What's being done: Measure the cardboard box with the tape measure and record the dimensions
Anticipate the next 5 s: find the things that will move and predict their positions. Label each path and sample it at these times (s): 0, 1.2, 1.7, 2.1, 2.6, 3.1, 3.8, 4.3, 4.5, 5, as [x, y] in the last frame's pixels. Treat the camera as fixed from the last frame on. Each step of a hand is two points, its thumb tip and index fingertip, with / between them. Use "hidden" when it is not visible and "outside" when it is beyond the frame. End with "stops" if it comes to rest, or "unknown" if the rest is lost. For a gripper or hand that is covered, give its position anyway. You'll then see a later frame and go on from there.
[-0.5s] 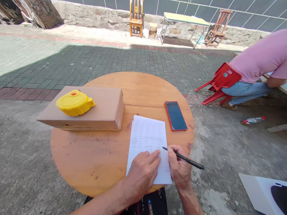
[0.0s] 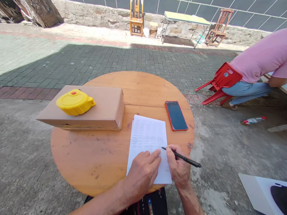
black pen: [182, 156] [184, 157] [183, 156] [184, 157] [189, 156] [190, 160] [172, 151] [171, 146] stops
left hand: [156, 163]/[160, 163] [155, 164]/[160, 163] [155, 164]/[161, 163] [156, 164]/[161, 163] [155, 164]/[160, 163] [144, 180]/[150, 177] [129, 183]/[135, 170] [133, 176]/[137, 165] [135, 171]/[138, 159] [136, 171]/[139, 160]
right hand: [168, 148]/[166, 152] [171, 148]/[168, 152] [170, 147]/[167, 151] [170, 148]/[167, 152] [177, 144]/[176, 143] [183, 154]/[179, 144] [179, 153]/[169, 142] [173, 144]/[167, 137] [179, 144]/[173, 136] [181, 143]/[175, 137]

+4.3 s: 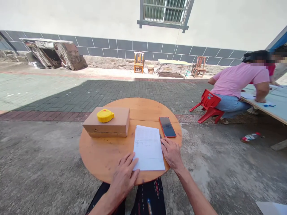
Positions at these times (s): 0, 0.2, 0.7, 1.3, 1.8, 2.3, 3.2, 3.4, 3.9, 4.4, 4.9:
brown cardboard box: [108, 122] [108, 122] [108, 122] [108, 122] [108, 122] [108, 131] [107, 133] [105, 133] [111, 131] [109, 131] [103, 126]
yellow tape measure: [105, 115] [105, 115] [105, 115] [105, 115] [105, 115] [105, 115] [110, 125] [113, 122] [140, 134] [146, 130] [140, 124]
left hand: [136, 168]/[138, 160] [137, 165]/[139, 157] [137, 165]/[140, 156] [114, 159]/[114, 147] [85, 129]/[89, 125] [79, 142]/[88, 136] [82, 142]/[91, 136] [82, 142]/[91, 135] [85, 142]/[93, 137] [77, 140]/[88, 134] [83, 136]/[86, 125]
right hand: [164, 145]/[160, 140] [168, 144]/[164, 140] [169, 143]/[166, 141] [171, 141]/[169, 139] [122, 128]/[125, 123] [124, 141]/[127, 135] [98, 131]/[105, 119] [99, 122]/[108, 116] [145, 125]/[128, 128] [150, 124]/[142, 123] [145, 120]/[138, 118]

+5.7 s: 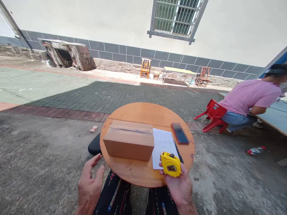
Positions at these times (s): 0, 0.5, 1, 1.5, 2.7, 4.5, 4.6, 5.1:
yellow tape measure: [171, 164] [161, 202] [164, 162] [166, 133] [169, 130] hidden [144, 192] [143, 193]
left hand: [103, 165]/[101, 156] [152, 199]/[146, 205] [131, 184]/[127, 191] [105, 127]/[102, 134] [117, 127]/[110, 131] [147, 126]/[143, 129] stops
right hand: [180, 162]/[172, 156] [171, 191]/[156, 191] unknown

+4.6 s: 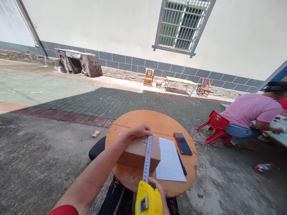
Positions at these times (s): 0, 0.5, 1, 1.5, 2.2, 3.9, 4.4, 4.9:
brown cardboard box: [138, 151] [138, 151] [138, 151] [138, 151] [138, 151] [135, 133] [132, 138] [136, 141]
yellow tape measure: [149, 200] [147, 202] [146, 203] [144, 202] [149, 203] hidden [150, 169] [136, 152]
left hand: [152, 135]/[148, 137] [153, 135]/[147, 137] [152, 135]/[147, 137] [152, 135]/[148, 136] [154, 136]/[147, 138] [144, 124]/[142, 123] [127, 122]/[130, 119] [121, 133]/[123, 127]
right hand: [151, 191]/[149, 180] [148, 184]/[143, 177] [144, 183]/[138, 179] [146, 186]/[141, 180] outside/[142, 180] unknown

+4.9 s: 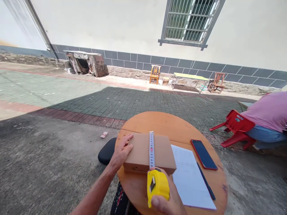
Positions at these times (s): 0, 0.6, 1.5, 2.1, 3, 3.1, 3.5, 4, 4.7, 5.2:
black pen: [206, 182] [206, 182] [206, 182] [206, 182] [206, 182] [206, 182] [206, 182] [207, 178] [258, 209] [217, 194]
brown cardboard box: [149, 153] [149, 153] [149, 153] [149, 153] [149, 153] [149, 155] [138, 146] [136, 145] stops
yellow tape measure: [158, 186] [158, 198] outside outside [149, 139] stops
left hand: [132, 144]/[133, 136] [131, 145]/[133, 136] [126, 161]/[127, 156] outside/[156, 205] [127, 178]/[120, 163] [131, 173]/[124, 160] [127, 158]/[116, 147] [182, 213]/[189, 202] [181, 204]/[184, 194] [176, 195]/[183, 196]
right hand: [155, 204]/[151, 174] outside/[150, 178] outside outside [172, 154]/[168, 143] [174, 157]/[172, 148] [177, 161]/[173, 154] [210, 181]/[208, 184] [244, 198]/[243, 194] [203, 185]/[202, 188]

